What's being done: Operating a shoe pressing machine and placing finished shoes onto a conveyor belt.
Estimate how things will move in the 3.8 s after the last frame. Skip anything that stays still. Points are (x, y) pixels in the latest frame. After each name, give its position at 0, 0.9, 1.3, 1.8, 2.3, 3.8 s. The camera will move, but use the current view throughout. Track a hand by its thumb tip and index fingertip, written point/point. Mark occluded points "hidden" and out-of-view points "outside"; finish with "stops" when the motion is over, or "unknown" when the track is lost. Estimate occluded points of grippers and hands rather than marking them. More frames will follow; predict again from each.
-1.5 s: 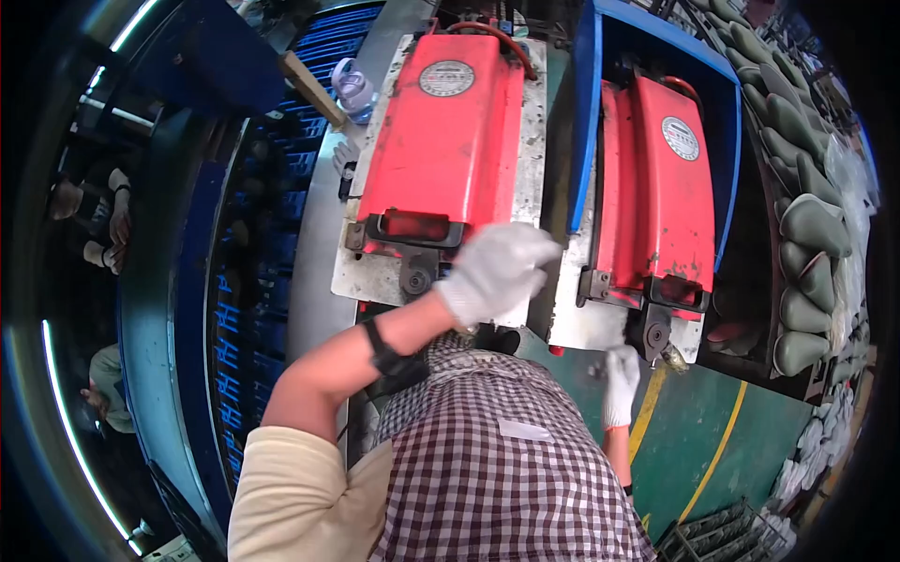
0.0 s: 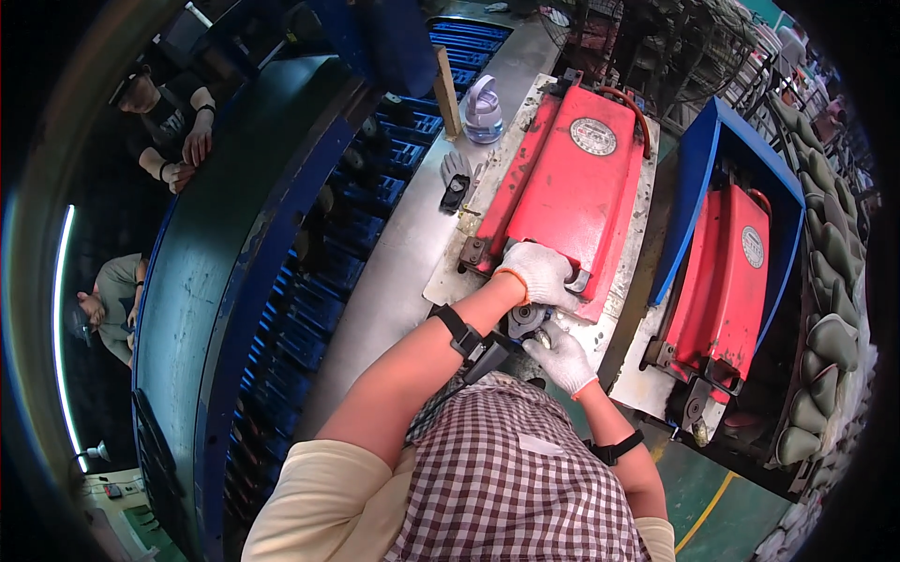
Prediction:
red press lid with black handle: (574, 190) (574, 190) (574, 190) (574, 190) (572, 186) (686, 171)
left hand: (572, 308)/(552, 286) (579, 301)/(562, 284) (580, 303)/(561, 284) (577, 304)/(554, 285) (582, 301)/(560, 283) (339, 297)/(342, 294)
right hand: (526, 344)/(538, 333) (539, 336)/(538, 318) (539, 335)/(538, 316) (525, 335)/(528, 345) (487, 320)/(460, 331) (510, 296)/(520, 275)

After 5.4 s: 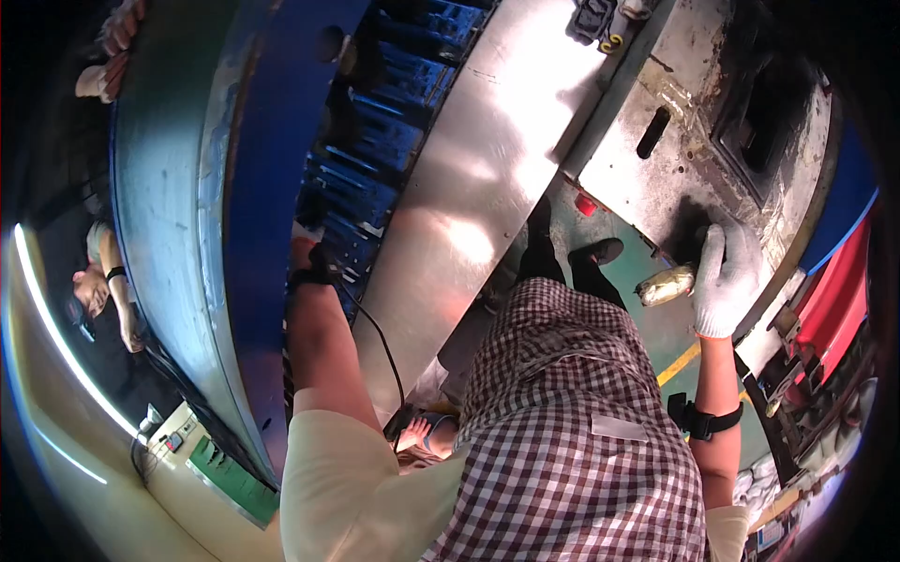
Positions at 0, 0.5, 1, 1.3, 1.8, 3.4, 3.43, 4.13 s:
rotary latch with brass-colored handle: (689, 267) (689, 267) (689, 267) (689, 267) (689, 267) (716, 257) stops
black shoe on a last: hidden (313, 251) (705, 136) (796, 111) (774, 108) hidden hidden hidden
left hand: (283, 203)/(292, 197) (319, 261)/(330, 247) (635, 207)/(622, 120) unknown
right hand: (718, 229)/(718, 213) (717, 230)/(718, 214) (718, 222)/(744, 145) (758, 109)/(790, 92) (760, 145)/(782, 134) (693, 269)/(693, 239) (692, 268)/(692, 238) (691, 267)/(690, 232)

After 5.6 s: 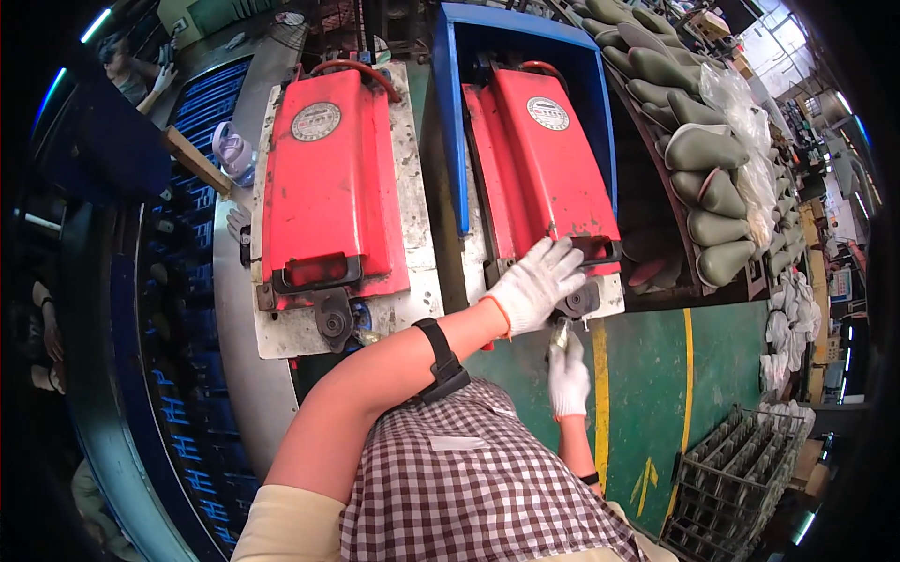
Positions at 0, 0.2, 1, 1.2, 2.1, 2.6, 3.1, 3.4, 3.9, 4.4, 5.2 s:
red press lid with black handle: (548, 169) (551, 154) (593, 66) stops
black shoe on a last: hidden hidden (454, 291) (370, 323) (229, 389) (176, 392) hidden hidden hidden hidden hidden
left hand: (558, 299)/(580, 273) (580, 274)/(597, 255) (374, 212)/(354, 171) (336, 325)/(281, 233) (220, 399)/(234, 379) (182, 402)/(169, 408) (278, 422)/(240, 417) (287, 425)/(241, 415) (286, 424)/(241, 415) (190, 364)/(189, 372) (224, 388)/(208, 385)
right hand: (557, 345)/(568, 333) (533, 327)/(536, 300) (525, 313)/(494, 293) (467, 325)/(432, 308) (250, 390)/(228, 359) (350, 331)/(331, 313) (385, 330)/(386, 303) (380, 327)/(390, 317) (376, 326)/(383, 318) (381, 326)/(386, 319) (387, 326)/(392, 321)

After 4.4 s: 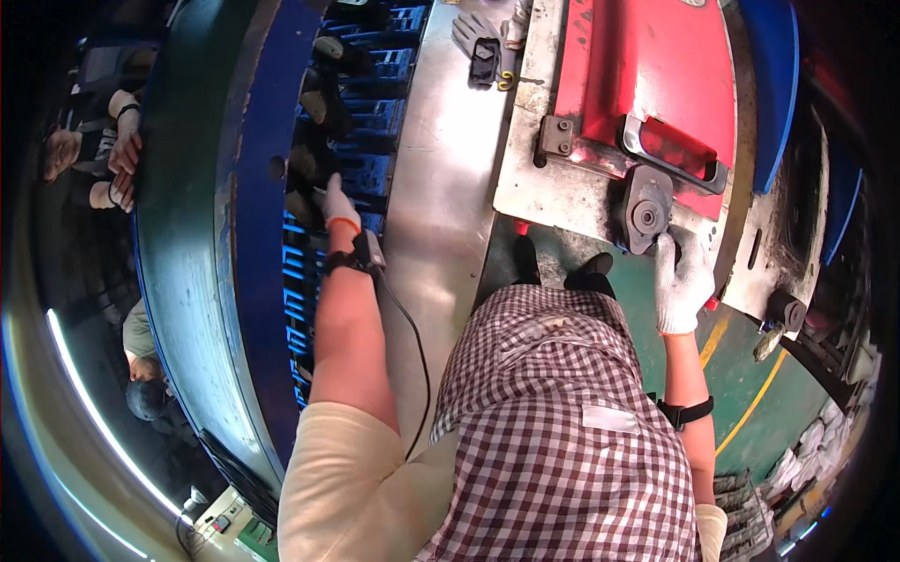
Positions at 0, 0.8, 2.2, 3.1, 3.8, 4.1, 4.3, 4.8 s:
black shoe on a last: hidden hidden (319, 285) hidden (845, 209) (845, 249) (845, 249) hidden
left hand: (333, 174)/(323, 182) (369, 212)/(346, 202) (310, 282)/(318, 272) (802, 259)/(794, 134) unknown
right hand: (666, 237)/(673, 231) (671, 239)/(675, 236) (677, 250)/(685, 244) (817, 274)/(829, 232) (791, 195)/(808, 180) (816, 278)/(820, 269) (767, 341)/(767, 335) (760, 341)/(747, 320)

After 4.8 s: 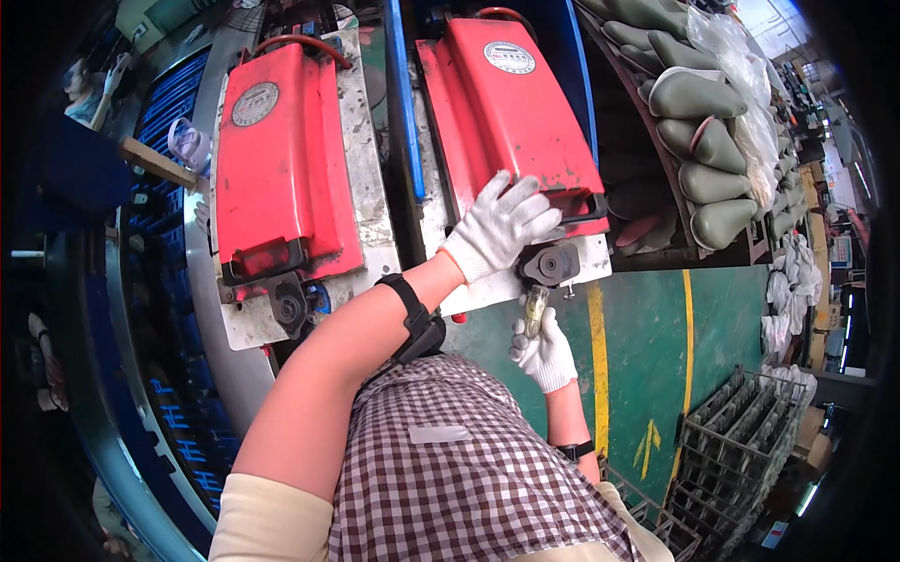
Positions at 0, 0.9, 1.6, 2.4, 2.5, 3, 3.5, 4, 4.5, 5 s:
rotary latch with brass-colored handle: (288, 308) (288, 308) (293, 311) (299, 309) (300, 308) (301, 309) (302, 309) (304, 307) stops
left hand: (537, 229)/(557, 215) (302, 252)/(305, 240) (317, 269)/(303, 258) stops
right hand: (554, 308)/(526, 300) (439, 292)/(437, 298) (320, 324)/(330, 307) (321, 323)/(331, 308) (320, 323)/(331, 307) (321, 323)/(326, 306) stops

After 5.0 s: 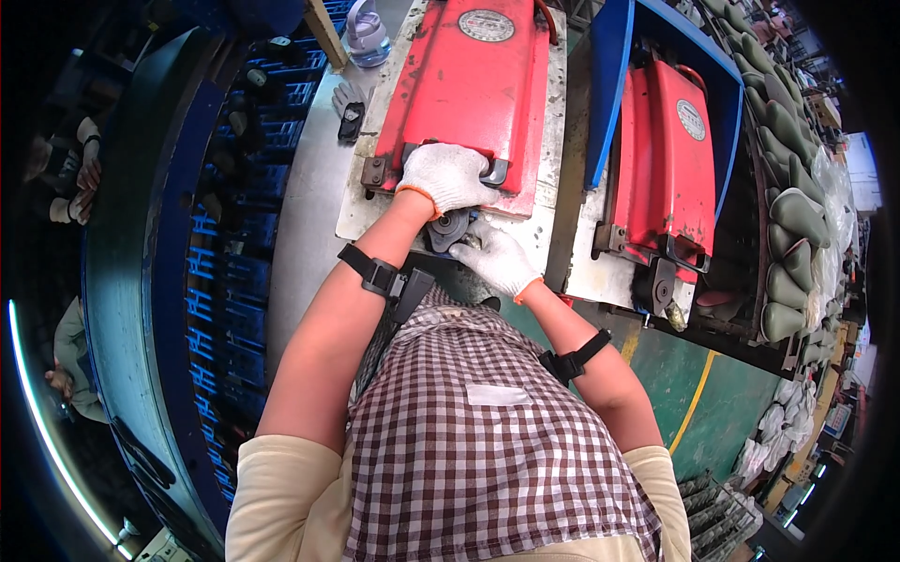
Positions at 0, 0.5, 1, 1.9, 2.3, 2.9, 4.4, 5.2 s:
red press lid with black handle: (465, 91) (465, 91) (465, 91) (464, 90) (511, 77) outside hidden hidden
black shoe on a last: hidden hidden hidden hidden (457, 154) (452, 125) hidden hidden
black shoe on a last: hidden hidden hidden hidden hidden hidden (222, 317) (307, 253)
left hand: (489, 201)/(473, 182) (494, 198)/(472, 181) (492, 202)/(474, 181) (493, 195)/(474, 178) (534, 55)/(538, 16) (306, 158)/(316, 138) (211, 319)/(220, 321) (286, 296)/(320, 265)
right hand: (454, 248)/(458, 234) (455, 248)/(456, 234) (454, 248)/(457, 235) (403, 270)/(425, 295) (470, 160)/(479, 152) (483, 131)/(455, 127) (430, 212)/(426, 201) (346, 246)/(353, 191)

